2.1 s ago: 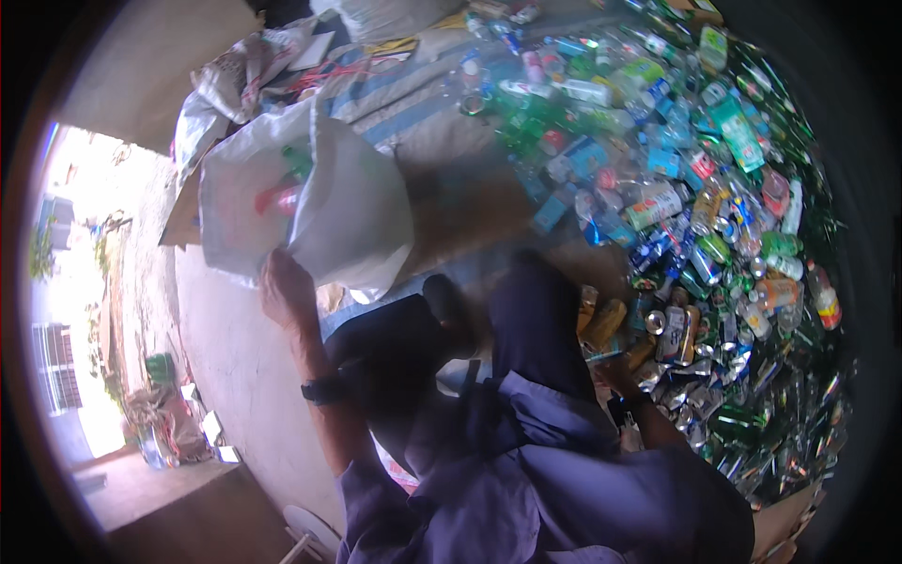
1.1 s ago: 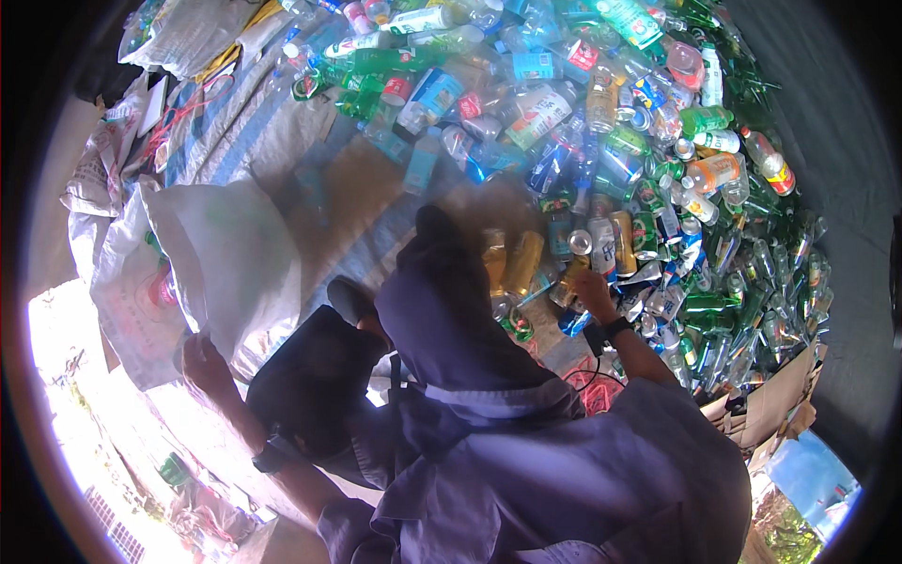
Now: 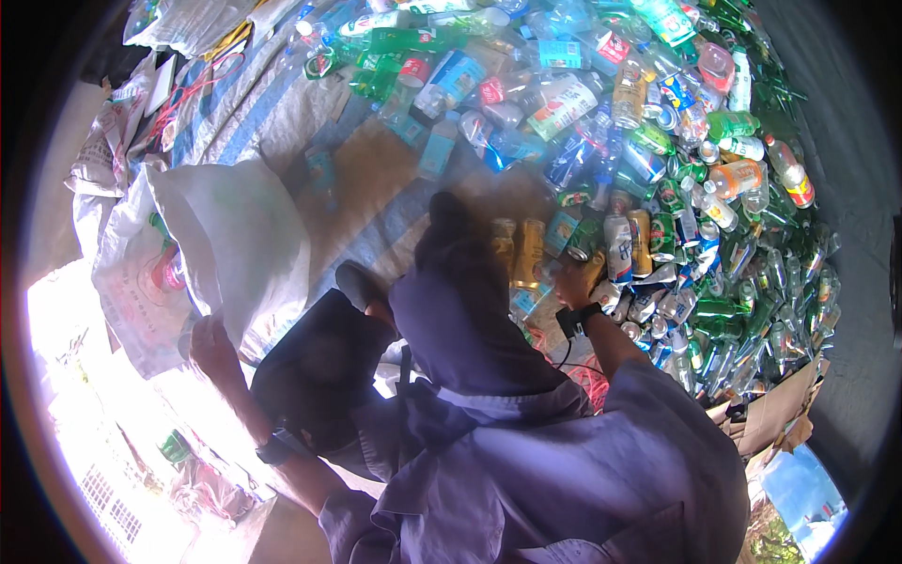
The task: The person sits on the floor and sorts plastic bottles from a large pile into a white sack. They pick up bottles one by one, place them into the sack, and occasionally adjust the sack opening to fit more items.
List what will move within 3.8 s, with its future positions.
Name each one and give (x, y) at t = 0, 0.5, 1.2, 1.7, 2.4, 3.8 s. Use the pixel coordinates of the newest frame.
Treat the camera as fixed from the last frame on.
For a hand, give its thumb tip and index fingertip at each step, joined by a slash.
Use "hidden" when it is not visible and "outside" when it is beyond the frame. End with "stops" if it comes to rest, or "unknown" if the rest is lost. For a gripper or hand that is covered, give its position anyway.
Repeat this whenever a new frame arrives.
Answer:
white woven sack: (204, 264) (199, 263) (162, 298) (155, 306) (161, 295) (154, 315)
clear bottle with light blue picture label: (528, 300) (524, 296) (392, 143) (161, 237) stops
small clear bottle with teal label: (321, 171) (321, 171) (321, 171) (321, 171) (322, 172) (145, 314)
left hand: (213, 320)/(211, 313) (217, 320)/(213, 315) (229, 326)/(224, 322) (238, 333)/(235, 329) (238, 351)/(227, 342) (239, 341)/(238, 335)
right hand: (550, 272)/(552, 275) (535, 264)/(543, 249) (493, 81)/(487, 107) (181, 215)/(182, 194) (320, 204)/(330, 192) (152, 317)/(136, 315)

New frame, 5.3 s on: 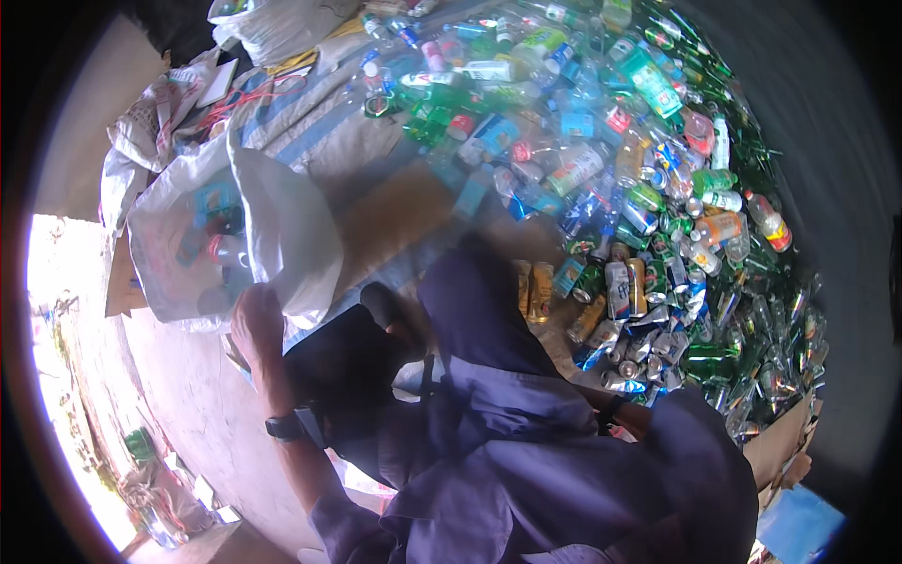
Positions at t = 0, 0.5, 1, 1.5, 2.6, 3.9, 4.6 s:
white woven sack: (237, 237) (241, 236) (240, 240) (245, 237) (217, 248) (238, 235) (249, 234)
clear bottle with light blue label: (569, 275) (569, 275) (569, 275) (569, 279) (500, 183) (222, 267) (222, 267)
right hand: (553, 391)/(559, 389) (546, 343)/(550, 346) (550, 316)/(546, 306) (550, 306)/(548, 294) (531, 205)/(529, 222) (537, 323)/(542, 317) (506, 295)/(507, 273)

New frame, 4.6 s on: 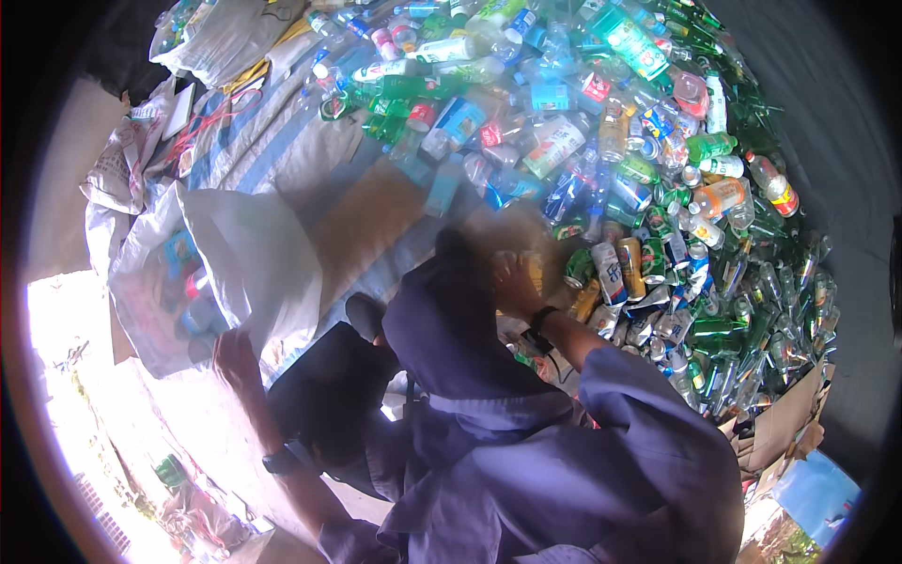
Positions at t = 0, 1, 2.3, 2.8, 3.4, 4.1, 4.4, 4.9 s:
white woven sack: (218, 279) (219, 282) (224, 277) (220, 278) (216, 275) (215, 266) (209, 268) (191, 286)
bottle with long sky-blue label: hidden hidden hidden hidden hidden hidden (522, 193) (495, 157)
gold drink can: (530, 274) (559, 293) stops
gold drink can: (506, 275) hidden (548, 342) (548, 342) (548, 342) hidden hidden hidden
white and blue drink can: (609, 272) (609, 272) (602, 288) (604, 300) hidden hidden hidden hidden
left hand: (238, 332)/(237, 331) (235, 324)/(233, 321) (216, 306)/(217, 306) (225, 308)/(228, 306) (236, 315)/(237, 317) (250, 323)/(249, 324) (252, 322)/(251, 323) (257, 320)/(256, 323)
right hand: (493, 289)/(492, 266) (528, 345)/(532, 337) (584, 309)/(582, 297) (587, 318)/(588, 309) (568, 248)/(568, 245) (517, 190)/(512, 171) (514, 207)/(520, 185) (501, 152)/(518, 130)

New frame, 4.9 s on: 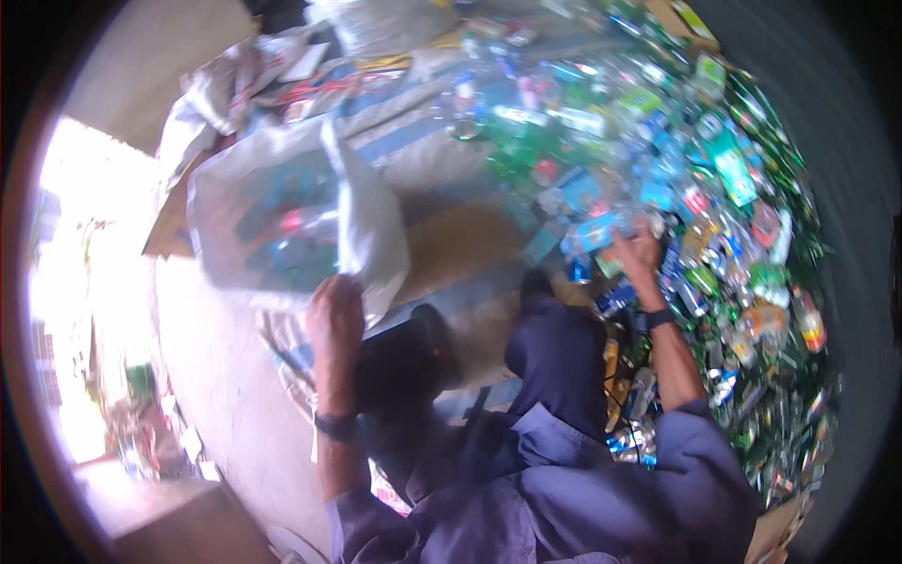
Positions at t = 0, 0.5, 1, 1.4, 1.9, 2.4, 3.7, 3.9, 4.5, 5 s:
white woven sack: (300, 221) (274, 237) (269, 236) (296, 228) (312, 225) (302, 223) (274, 236) (269, 235) (271, 235) (276, 230)
bottle with long sky-blue label: (598, 231) (325, 123) (271, 203) stops
dark blue plastic bottle: (617, 298) (617, 298) (617, 298) (617, 298) (621, 297) (619, 295) (317, 185) (325, 167) (315, 202) (312, 147)
left hand: (355, 285)/(351, 288) (354, 285)/(354, 286) (336, 287)/(333, 288) (318, 290)/(317, 297) (314, 289)/(309, 290) (327, 291)/(325, 289) (361, 302)/(358, 290) (361, 302)/(357, 295) (359, 308)/(357, 292) (350, 312)/(348, 298)
right hand: (612, 229)/(628, 216) (335, 149)/(360, 89) (559, 218)/(560, 214) (615, 324)/(618, 327) (602, 306)/(607, 313) (595, 313)/(596, 305) (326, 158)/(364, 171) (311, 141)/(348, 138) (336, 211)/(294, 189) (310, 148)/(311, 108)

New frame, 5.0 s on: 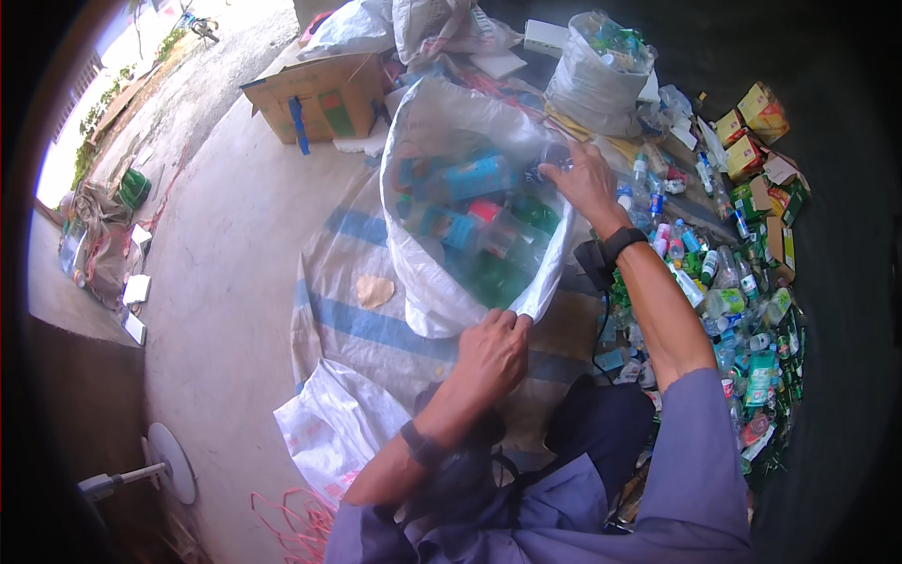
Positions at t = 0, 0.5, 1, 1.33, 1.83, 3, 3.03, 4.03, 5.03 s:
white woven sack: (476, 209) (473, 208) (479, 213) (488, 214) (501, 208) (512, 229) (512, 229) (516, 217) (489, 215)
clear bottle with white, green and red label: (647, 400) (647, 400) (647, 400) (647, 400) (647, 400) (647, 400) (647, 400) (645, 403) (636, 264)
left hand: (517, 341)/(522, 328) (514, 330)/(516, 325) (518, 329)/(516, 322) (497, 315)/(502, 303) (501, 311)/(505, 286) (471, 294)/(471, 271) (471, 294)/(470, 271) (488, 311)/(493, 292) (518, 322)/(518, 317)
right hand: (546, 168)/(569, 139) (546, 163)/(557, 160) (570, 220)/(581, 226) (590, 220)/(586, 232) (629, 259)/(627, 273) (592, 449)/(589, 451) (599, 444)/(596, 445) (626, 399)/(617, 407) (650, 302)/(665, 273)

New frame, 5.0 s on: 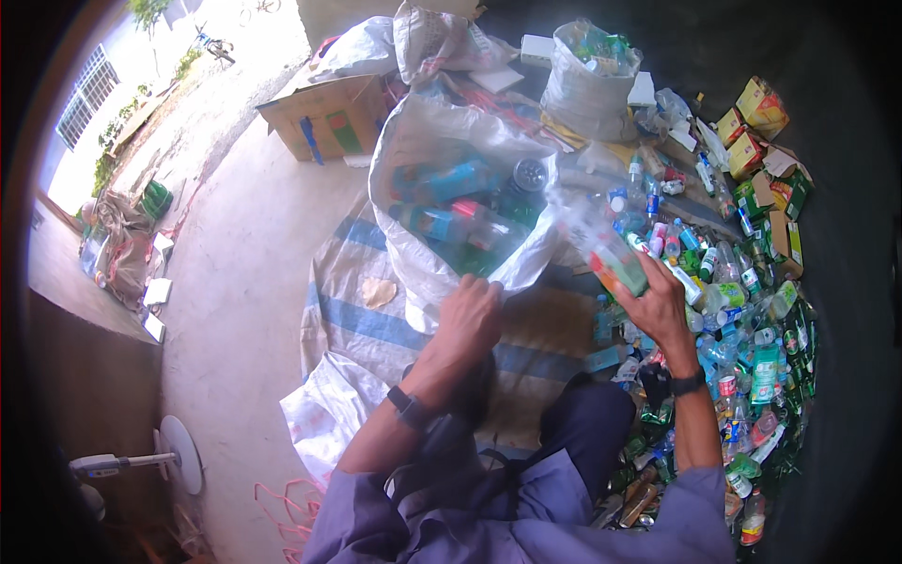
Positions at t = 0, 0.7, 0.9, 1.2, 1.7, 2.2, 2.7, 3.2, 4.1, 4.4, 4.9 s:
white woven sack: (462, 209) (461, 209) (463, 209) (467, 203) (491, 218) (488, 226) (484, 226) (485, 226) (490, 223) (497, 221) (463, 212)
clear bottle with white, green and red label: (603, 247) (516, 204) stops
slim water bottle with dark blue label: (678, 430) (678, 430) (678, 430) (678, 430) (678, 430) (678, 430) (678, 430) (677, 430) (616, 438) (617, 440) (652, 352)
left hand: (492, 306)/(492, 301) (495, 308)/(495, 303) (494, 305)/(494, 300) (488, 299)/(490, 292) (473, 290)/(475, 275) (456, 280)/(456, 265) (452, 279)/(453, 267) (455, 283)/(453, 271) (466, 286)/(462, 275) (472, 290)/(470, 276) (468, 294)/(470, 278)
right hand: (619, 283)/(634, 255) (540, 219)/(539, 189) (547, 221)/(547, 192) (610, 286)/(613, 277) (562, 480)/(565, 482) (615, 460)/(617, 463) (685, 431)/(679, 442) (649, 443)/(644, 450) (587, 458)/(585, 465) (586, 471)/(591, 462) (652, 396)/(645, 398)

